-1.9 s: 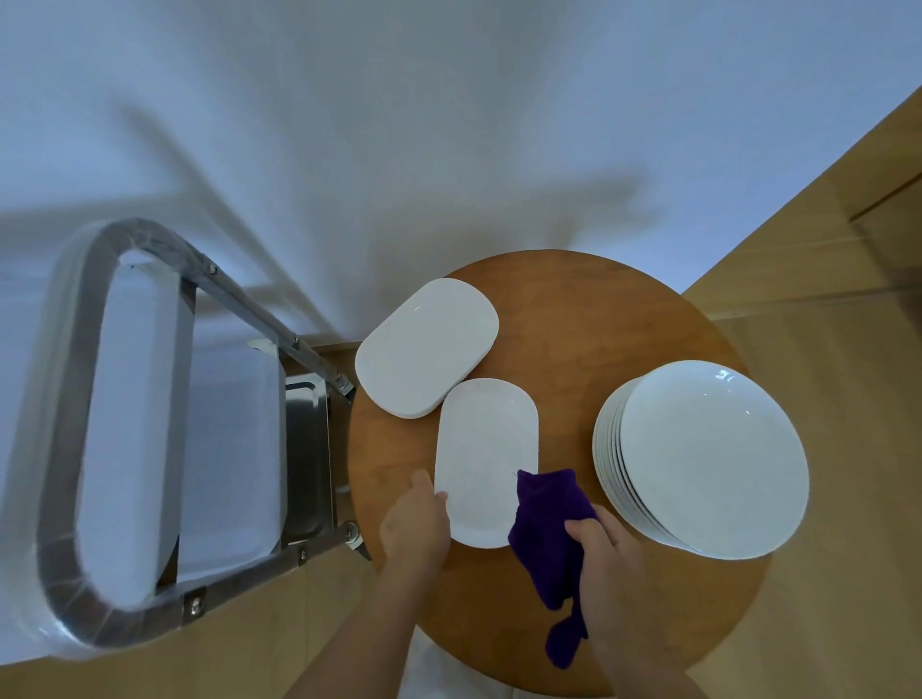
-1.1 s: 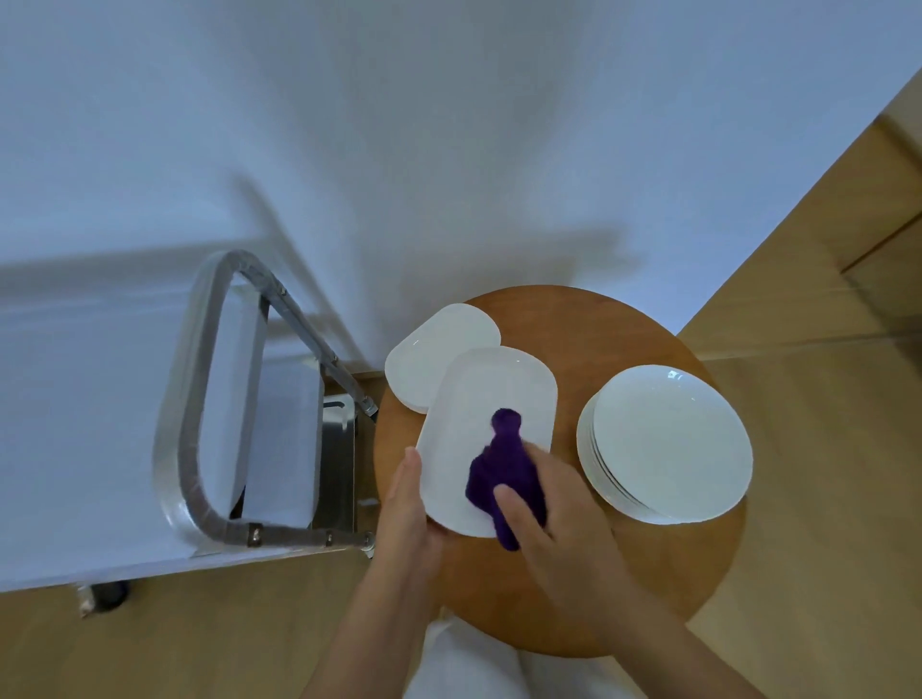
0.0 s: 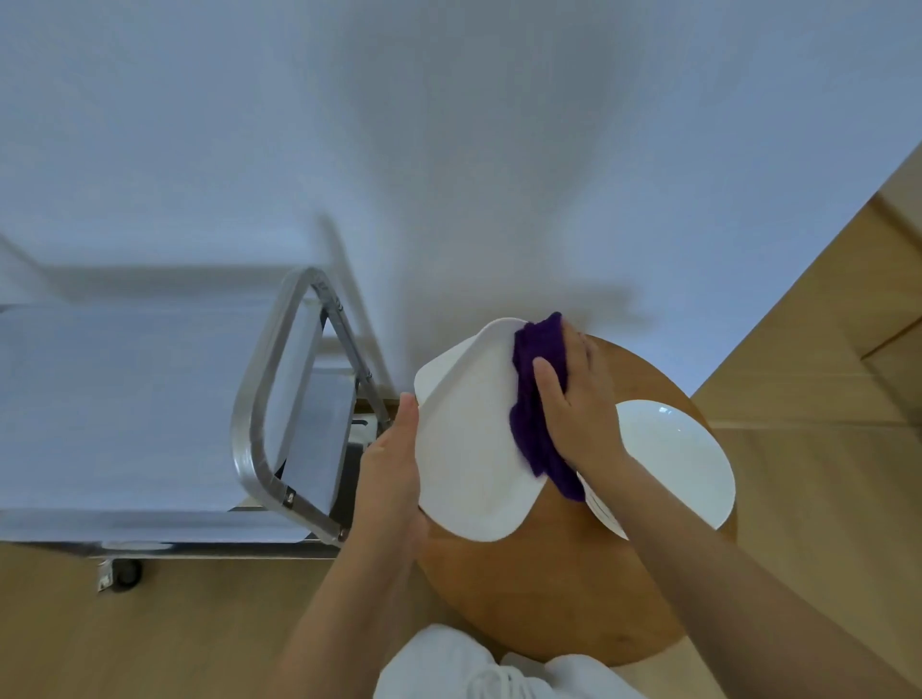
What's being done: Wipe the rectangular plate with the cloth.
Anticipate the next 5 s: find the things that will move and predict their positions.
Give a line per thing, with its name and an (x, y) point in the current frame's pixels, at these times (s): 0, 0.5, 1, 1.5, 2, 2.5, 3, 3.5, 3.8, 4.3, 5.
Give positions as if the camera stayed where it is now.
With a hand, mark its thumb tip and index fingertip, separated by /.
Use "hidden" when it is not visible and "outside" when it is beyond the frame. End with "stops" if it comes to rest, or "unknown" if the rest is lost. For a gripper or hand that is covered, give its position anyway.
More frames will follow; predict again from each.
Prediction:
purple cloth: (539, 401) (502, 431) (514, 400) (537, 390) (552, 366) (518, 417) (482, 365) (478, 473) (504, 389) (512, 407) (579, 468)
white rectangular plate: (483, 432) (477, 387) (449, 398) (454, 344) (468, 426) (489, 370) (438, 353) (461, 366) (467, 430) (477, 463) (471, 376)
left hand: (411, 388)/(438, 418) (405, 376)/(438, 386) (378, 323)/(417, 328) (376, 316)/(416, 307) (438, 354)/(453, 384) (431, 337)/(455, 350) (455, 288)/(446, 319) (437, 335)/(447, 338) (475, 392)/(486, 393) (488, 436)/(501, 411) (445, 344)/(442, 318)
right hand: (541, 353)/(559, 316) (488, 403)/(547, 363) (486, 385)/(512, 313) (528, 358)/(562, 328) (528, 342)/(548, 296) (514, 385)/(555, 357) (483, 406)/(501, 343) (502, 459)/(497, 418) (548, 347)/(546, 310) (491, 323)/(486, 283) (534, 377)/(547, 338)

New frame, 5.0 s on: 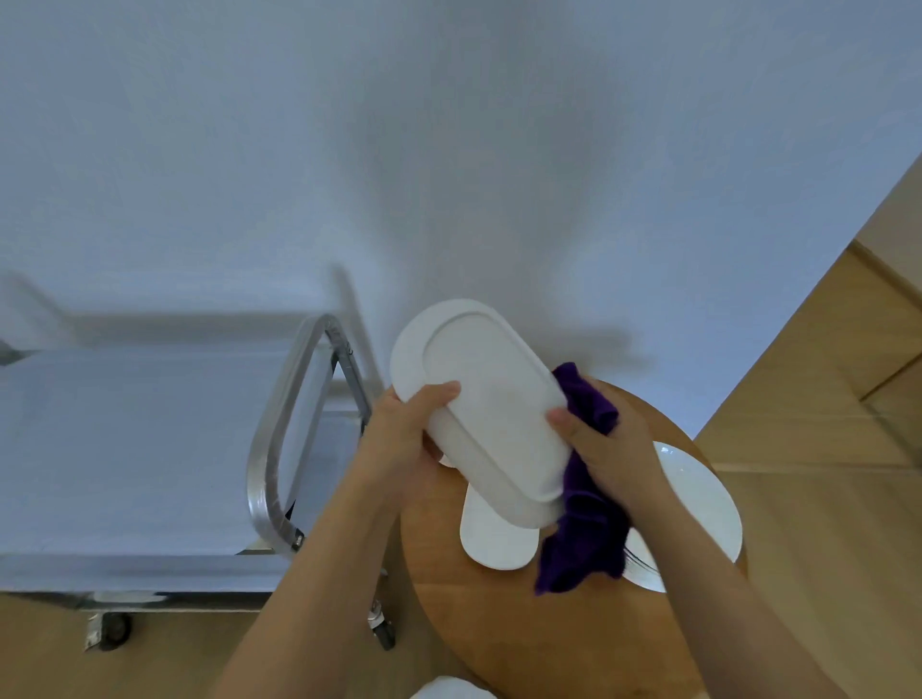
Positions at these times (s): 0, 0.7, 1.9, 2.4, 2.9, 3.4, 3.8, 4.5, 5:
purple cloth: (588, 497) (554, 458) (560, 409) (480, 423) (500, 498) (521, 492) (522, 493) (521, 501) (527, 516)
white rectangular plate: (486, 411) (494, 412) (467, 438) (460, 409) (453, 428) (467, 406) stops
white rectangular plate: (497, 533) (497, 533) (497, 533) (497, 533) (497, 533) (497, 533) (497, 533) (497, 533) (503, 422)
left hand: (463, 381)/(459, 357) (454, 369)/(482, 370) (418, 408)/(441, 410) (426, 386)/(447, 388) (420, 394)/(433, 408) (450, 381)/(446, 394) (453, 383)/(449, 395) (462, 516)/(448, 523) (462, 513)/(463, 518)
right hand: (543, 411)/(554, 376) (553, 409)/(561, 373) (560, 351)/(554, 362) (452, 439)/(426, 406) (499, 480)/(488, 467) (531, 469)/(524, 460) (535, 466)/(529, 460) (534, 476)/(530, 467) (541, 487)/(534, 476)

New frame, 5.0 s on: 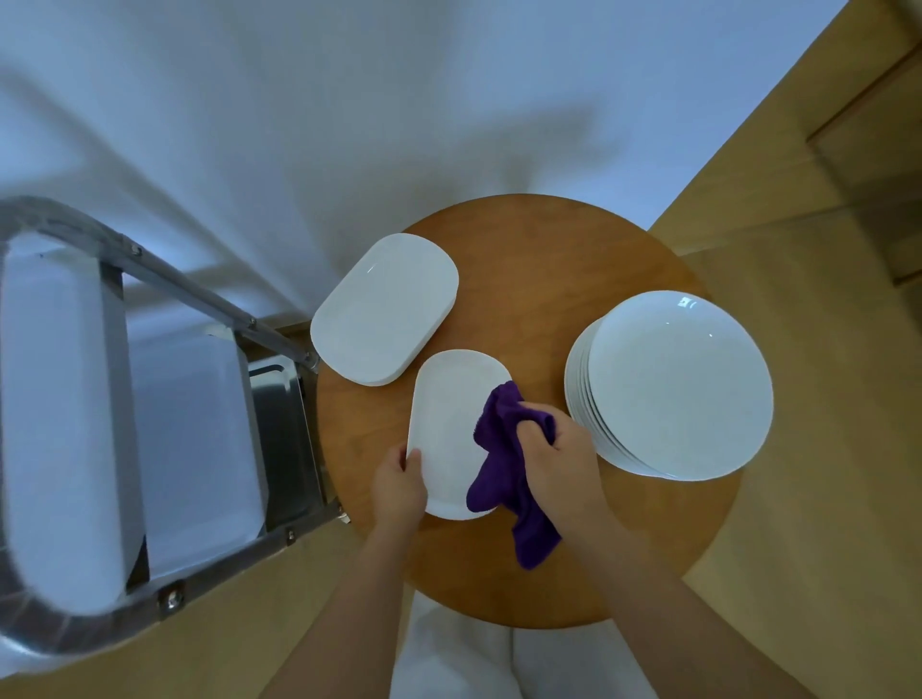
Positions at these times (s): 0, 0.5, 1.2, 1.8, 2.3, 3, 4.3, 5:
purple cloth: (509, 468) (548, 509) (537, 500) (535, 441) (346, 533) (470, 586) outside (518, 626)
white rectangular plate: (458, 432) (473, 459) (474, 473) outside hidden outside hidden outside
left hand: (412, 446)/(414, 446) (408, 454)/(414, 468) (409, 450)/(421, 461) (455, 595)/(514, 523) (169, 546)/(324, 462) (144, 424)/(318, 497) outside/(56, 472) (117, 528)/(314, 503)
right hand: (519, 419)/(507, 405) (553, 457)/(546, 444) (543, 442)/(537, 434) (508, 406)/(558, 293) (270, 575)/(224, 345) (560, 559)/(529, 526) (435, 679)/(378, 665) (568, 565)/(480, 568)

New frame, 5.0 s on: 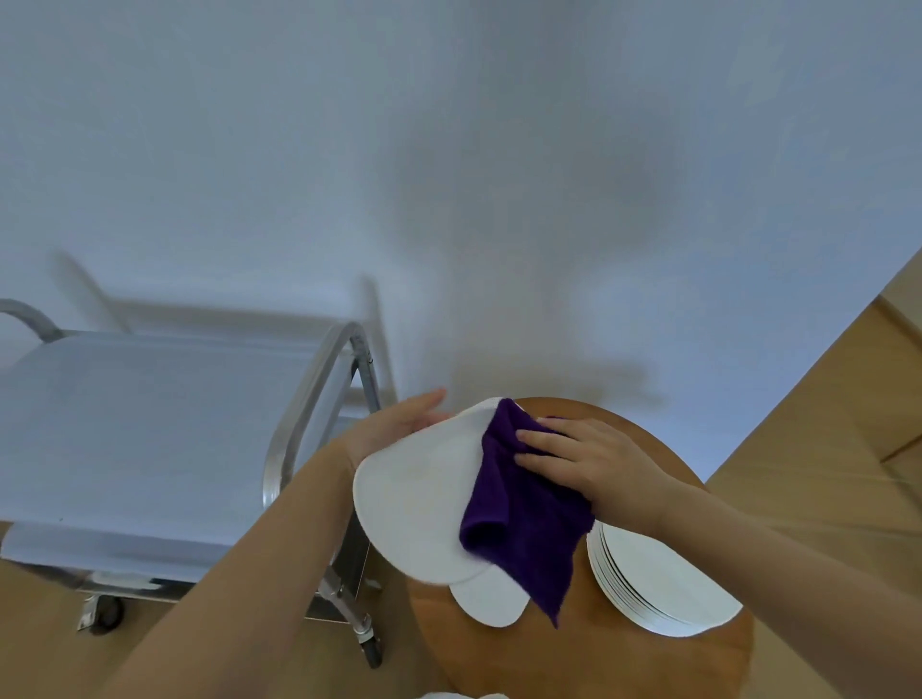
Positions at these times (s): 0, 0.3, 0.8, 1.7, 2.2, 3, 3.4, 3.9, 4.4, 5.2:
purple cloth: (521, 507) (543, 483) (578, 491) (493, 483) (537, 404) (576, 483) (477, 431) (549, 493) (562, 520) (553, 501)
white rectangular plate: (454, 487) (455, 440) (444, 446) (462, 415) (513, 538) (465, 515) (473, 449) (512, 493) (469, 446) (481, 443)
left hand: (444, 386)/(471, 420) (385, 372)/(440, 369) (364, 367)/(414, 373) (417, 318)/(447, 358) (478, 386)/(501, 413) (406, 404)/(430, 427) (413, 364)/(470, 380) (450, 372)/(499, 387) (391, 337)/(432, 353) (440, 399)/(466, 390)
right hand: (549, 499)/(517, 460) (526, 545)/(532, 507) (597, 416)/(579, 464) (466, 485)/(484, 487) (494, 395)/(489, 408) (565, 480)/(560, 431) (447, 420)/(454, 359) (472, 355)/(482, 307) (505, 442)/(502, 402) (564, 401)/(570, 389)

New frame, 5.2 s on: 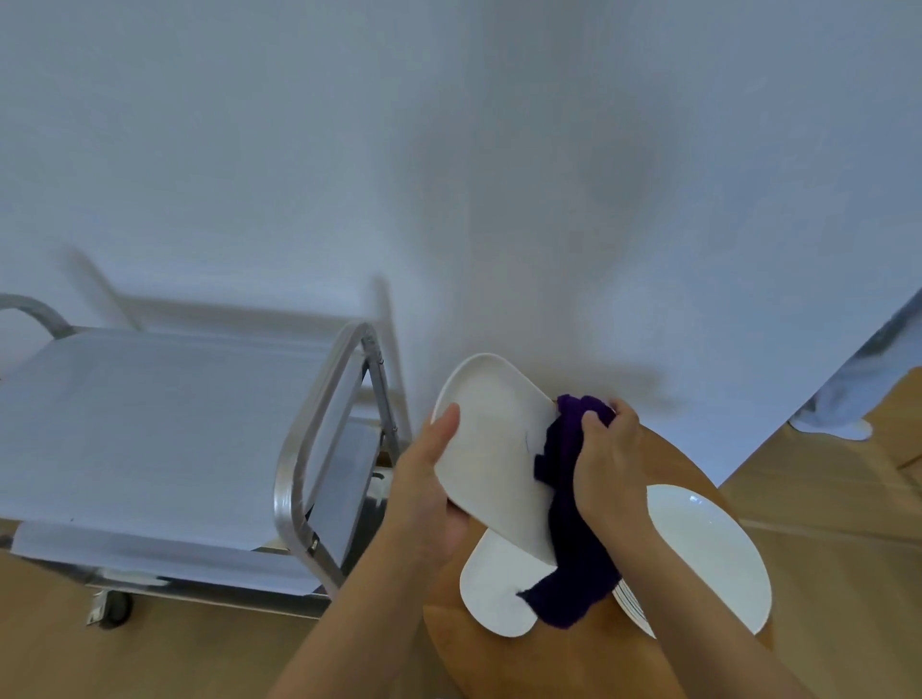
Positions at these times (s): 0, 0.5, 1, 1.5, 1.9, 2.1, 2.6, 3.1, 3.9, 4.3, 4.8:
purple cloth: (573, 512) (486, 482) (534, 517) (551, 528) (564, 545) (563, 546) (561, 565) (568, 574) (590, 471) (515, 449) (518, 430)
white rectangular plate: (503, 454) (494, 442) (482, 446) (489, 422) (496, 411) (495, 419) (488, 425) stops
white rectangular plate: (501, 582) (501, 582) (501, 582) (501, 582) (501, 582) (501, 582) (501, 582) (512, 557) (519, 493) (530, 463) (537, 452)
left hand: (464, 410)/(487, 398) (470, 420)/(491, 418) (435, 421)/(461, 423) (445, 421)/(450, 432) (454, 422)/(438, 429) (450, 444)/(420, 447) (484, 527)/(448, 527) (466, 540)/(464, 544) (443, 455)/(460, 465) (454, 423)/(484, 432) (447, 407)/(477, 437)
right hand: (586, 409)/(591, 396) (472, 463)/(471, 432) (531, 481)/(531, 464) (556, 495)/(564, 478) (566, 518)/(579, 499) (566, 523)/(577, 503) (563, 537)/(573, 518) (569, 541)/(580, 523) (584, 431)/(599, 416) (500, 425)/(506, 408) (508, 421)/(506, 399)

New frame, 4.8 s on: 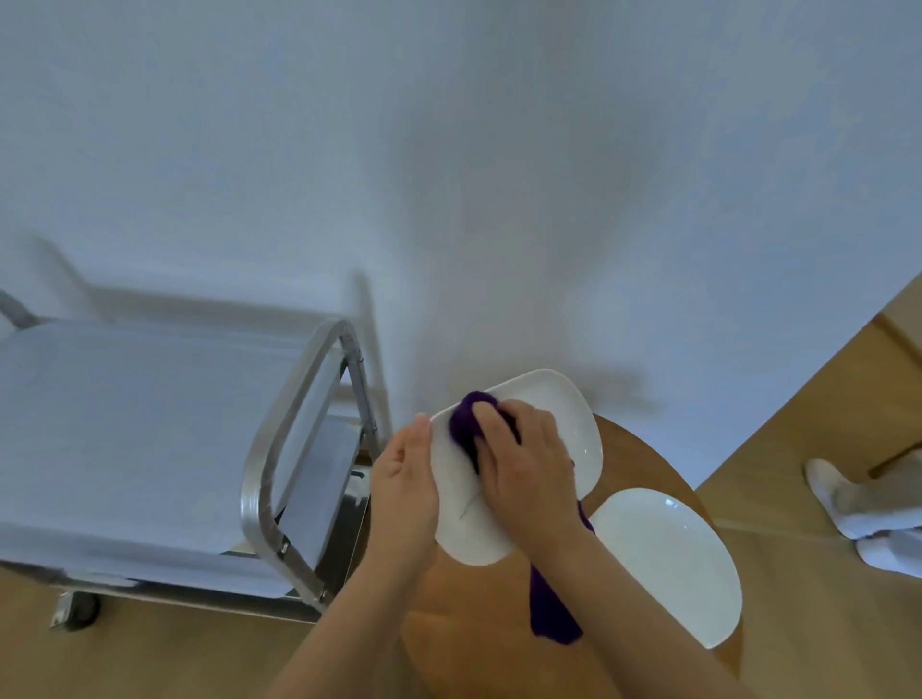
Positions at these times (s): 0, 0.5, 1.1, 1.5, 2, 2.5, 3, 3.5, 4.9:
purple cloth: (493, 440) (554, 439) (497, 490) (552, 519) (577, 482) (525, 420) (538, 488) (596, 499) (564, 476)
white rectangular plate: (513, 461) (508, 443) (484, 449) (517, 359) (498, 398) (487, 489) (491, 373) (477, 450) (493, 411)
left hand: (419, 415)/(449, 446) (429, 401)/(458, 452) (399, 387)/(418, 401) (421, 364)/(432, 356) (485, 446)/(481, 409) (496, 510)/(508, 482) (490, 416)/(482, 388) (397, 331)/(436, 360) (521, 510)/(503, 423)
right hand: (482, 431)/(481, 407) (551, 437)/(559, 405) (510, 527)/(491, 460) (535, 440)/(552, 401) (624, 392)/(619, 396) (482, 388)/(487, 361) (548, 371)/(536, 365) (519, 417)/(510, 401) (536, 415)/(529, 392)

